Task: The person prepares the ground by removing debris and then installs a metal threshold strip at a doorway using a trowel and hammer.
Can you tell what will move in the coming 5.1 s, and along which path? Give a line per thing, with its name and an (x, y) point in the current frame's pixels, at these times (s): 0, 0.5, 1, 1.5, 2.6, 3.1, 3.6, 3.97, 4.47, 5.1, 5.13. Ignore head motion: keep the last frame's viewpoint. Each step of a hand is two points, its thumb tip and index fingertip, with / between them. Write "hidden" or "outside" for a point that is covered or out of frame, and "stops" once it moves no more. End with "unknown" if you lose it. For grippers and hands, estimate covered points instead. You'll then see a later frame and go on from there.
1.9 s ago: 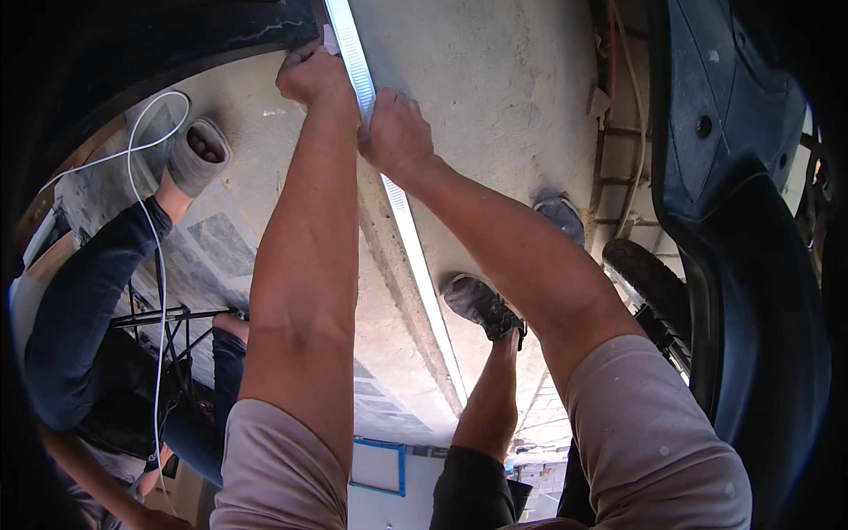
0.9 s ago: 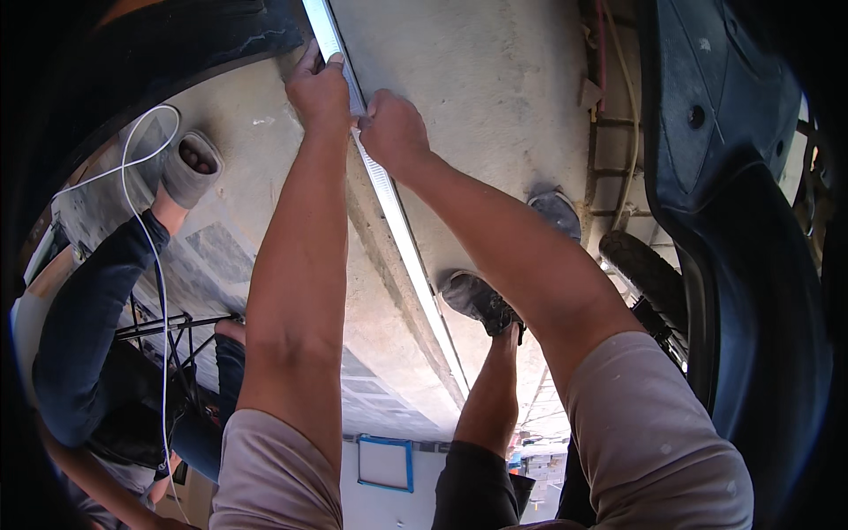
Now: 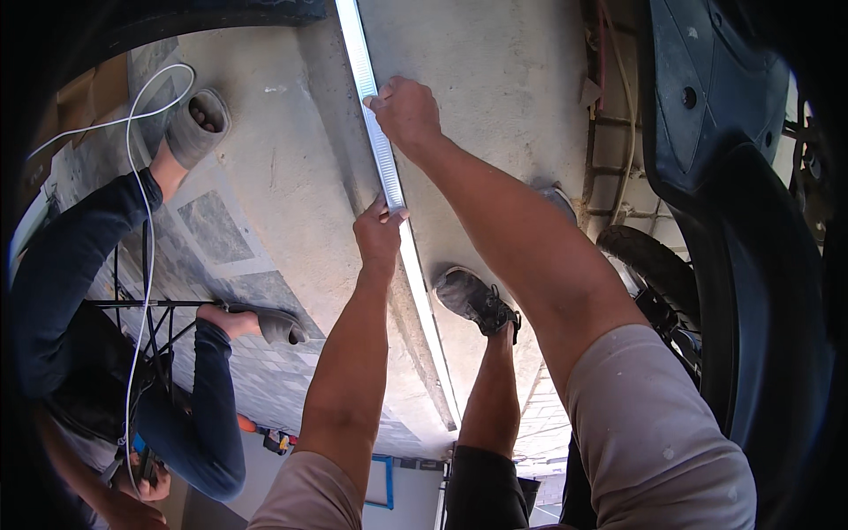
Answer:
long silver metal strip: (388, 172) (411, 245) (415, 221) (435, 269) (435, 242) (448, 289) (456, 346) (462, 346) (464, 347) (464, 338) (465, 338)
small flat tile shim: (370, 101) (530, 187) (557, 234) hidden (551, 123) (528, 221) (503, 300) (481, 321) (482, 319) (474, 396) (471, 398)
left hand: (405, 212)/(387, 187) (409, 203)/(394, 184) (419, 249)/(404, 232) (436, 298)/(417, 288) (435, 300)/(418, 293) (451, 349)/(431, 346) (461, 382)/(447, 391) (456, 390)/(467, 384) (455, 387)/(466, 385) (450, 382)/(460, 377) (451, 383)/(461, 378)
right hand: (372, 104)/(388, 104) (522, 188)/(524, 182) (552, 237)/(553, 224) (601, 67)/(607, 43) (542, 138)/(549, 120) (572, 132)/(575, 120) (510, 305)/(502, 297) (483, 323)/(479, 319) (484, 322)/(480, 315) (475, 397)/(470, 392) (473, 400)/(468, 394)

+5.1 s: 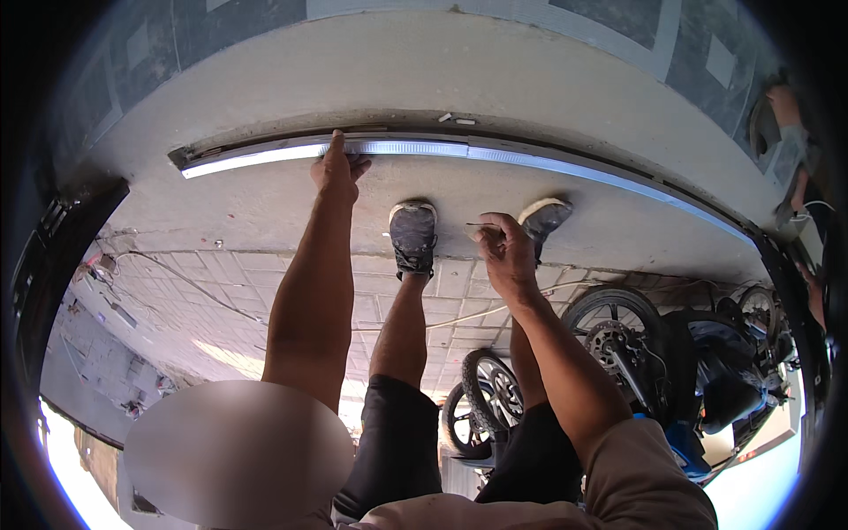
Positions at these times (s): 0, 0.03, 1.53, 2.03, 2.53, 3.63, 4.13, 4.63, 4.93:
long silver metal strip: (484, 154) (477, 153) (462, 162) (460, 162) (460, 161) (410, 162) (446, 158) (455, 159) (464, 159)
small flat tile shim: (476, 225) (468, 223) (408, 243) (409, 247) (397, 189) hidden hidden hidden hidden
left hand: (339, 130)/(346, 145) (333, 134)/(341, 147) (326, 149)/(333, 161) (327, 151)/(335, 162) (328, 164)/(329, 163) (335, 152)/(338, 156) (333, 150)/(339, 156) (293, 162)/(311, 176) (292, 160)/(303, 169)
right hand: (480, 231)/(482, 216) (475, 231)/(478, 216) (411, 244)/(419, 232) (414, 249)/(420, 236) (410, 201)/(407, 185) (406, 161)/(396, 135) (423, 185)/(417, 162) (477, 164)/(471, 172) (496, 147)/(487, 166)

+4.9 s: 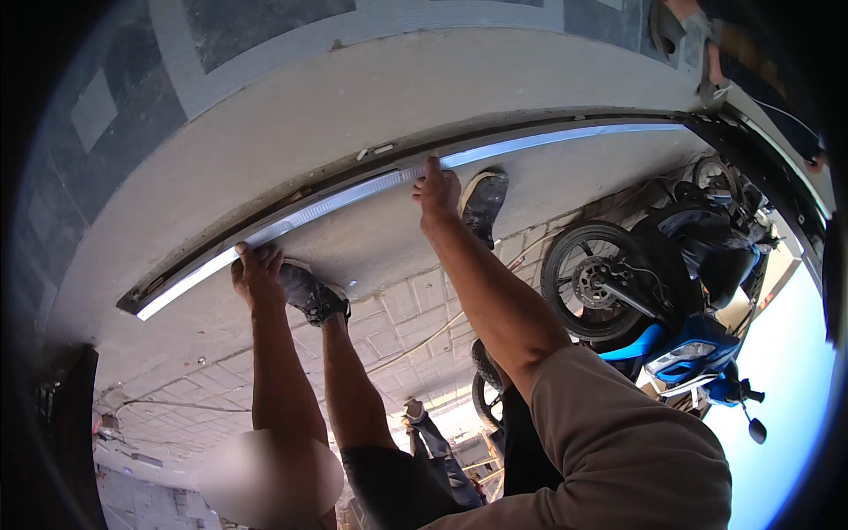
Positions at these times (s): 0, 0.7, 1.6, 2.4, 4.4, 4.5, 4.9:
long silver metal strip: (408, 175) (480, 242) stops
left hand: (241, 241)/(254, 244) (274, 362)/(276, 353) (265, 526)/(242, 485) (339, 507)/(287, 447) (475, 453)/(475, 450) (478, 450)/(478, 445) (457, 461)/(457, 458)
right hand: (434, 151)/(430, 172) (464, 221)/(472, 244) (463, 468)/(461, 447) (396, 499)/(387, 496) (366, 487)/(367, 483) (369, 483)/(370, 480) (355, 505)/(350, 500)

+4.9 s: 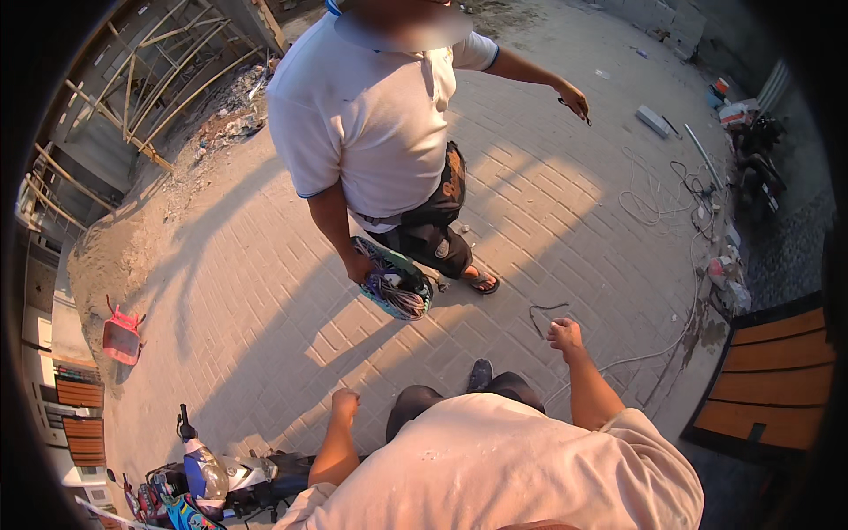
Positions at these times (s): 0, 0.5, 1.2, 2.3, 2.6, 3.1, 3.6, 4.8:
left hand: (360, 397)/(361, 397) (413, 321)/(412, 324) (461, 299)/(458, 301) (505, 361)/(499, 354) (503, 332)/(494, 326) (554, 318)/(550, 316) (578, 281)/(570, 281) (654, 168)/(649, 170)
right hand: (553, 325)/(553, 323) (546, 477)/(544, 478) (472, 475)/(473, 475) (444, 503)/(445, 500) (455, 498)/(455, 495) (479, 498)/(479, 497) (655, 399)/(654, 398) (694, 314)/(693, 315)

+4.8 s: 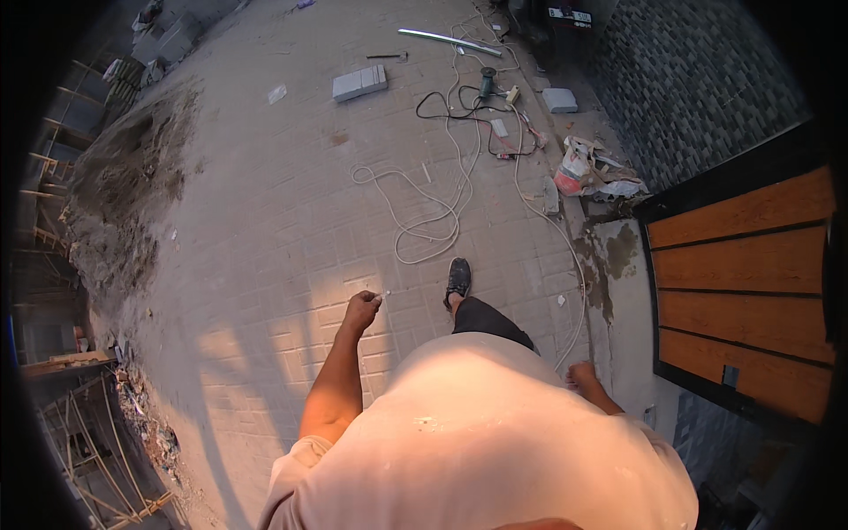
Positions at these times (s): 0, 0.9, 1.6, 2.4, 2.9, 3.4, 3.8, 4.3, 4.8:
hatchet with wooden handle: (390, 56) (390, 56) (390, 56) (397, 52) (444, 39) (311, 193) (311, 222) (313, 264) hidden
left hand: (384, 298)/(382, 301) (309, 165)/(309, 171) (340, 133)/(339, 150) (330, 100)/(326, 116) (303, 101)/(304, 112) (327, 57)/(328, 62) (385, 47)/(378, 51) (413, 109)/(411, 112) (559, 207)/(556, 207)
right hand: (570, 364)/(570, 365) (484, 143)/(483, 144) (428, 78)/(429, 80) (403, 58)/(405, 60) (449, 47)/(455, 54) (325, 197)/(320, 196) (270, 199)/(269, 197) (337, 272)/(337, 273) (353, 296)/(354, 298)

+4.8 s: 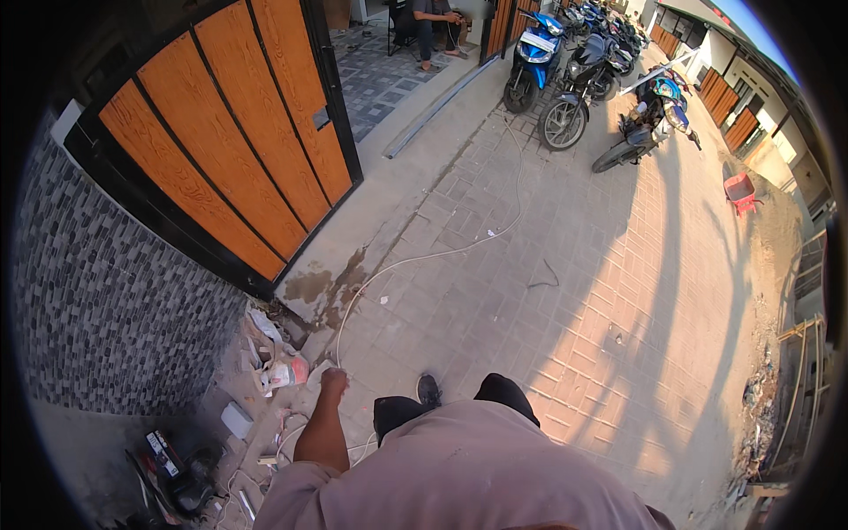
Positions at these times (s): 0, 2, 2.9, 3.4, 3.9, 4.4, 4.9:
long silver metal strip: (440, 103) (440, 103) (437, 122) (432, 131) stops
hatchet with wooden handle: hidden (508, 84) (435, 113) (426, 117) (424, 116) (432, 122) (425, 117)
left hand: (343, 372)/(345, 374) (480, 106)/(480, 110) (419, 135)/(415, 137) stops
right hand: (545, 437)/(545, 435) (506, 88)/(509, 89) (437, 115)/(436, 117) (428, 119)/(423, 119) (427, 119)/(423, 119) (436, 124)/(431, 124) (427, 118)/(422, 118)

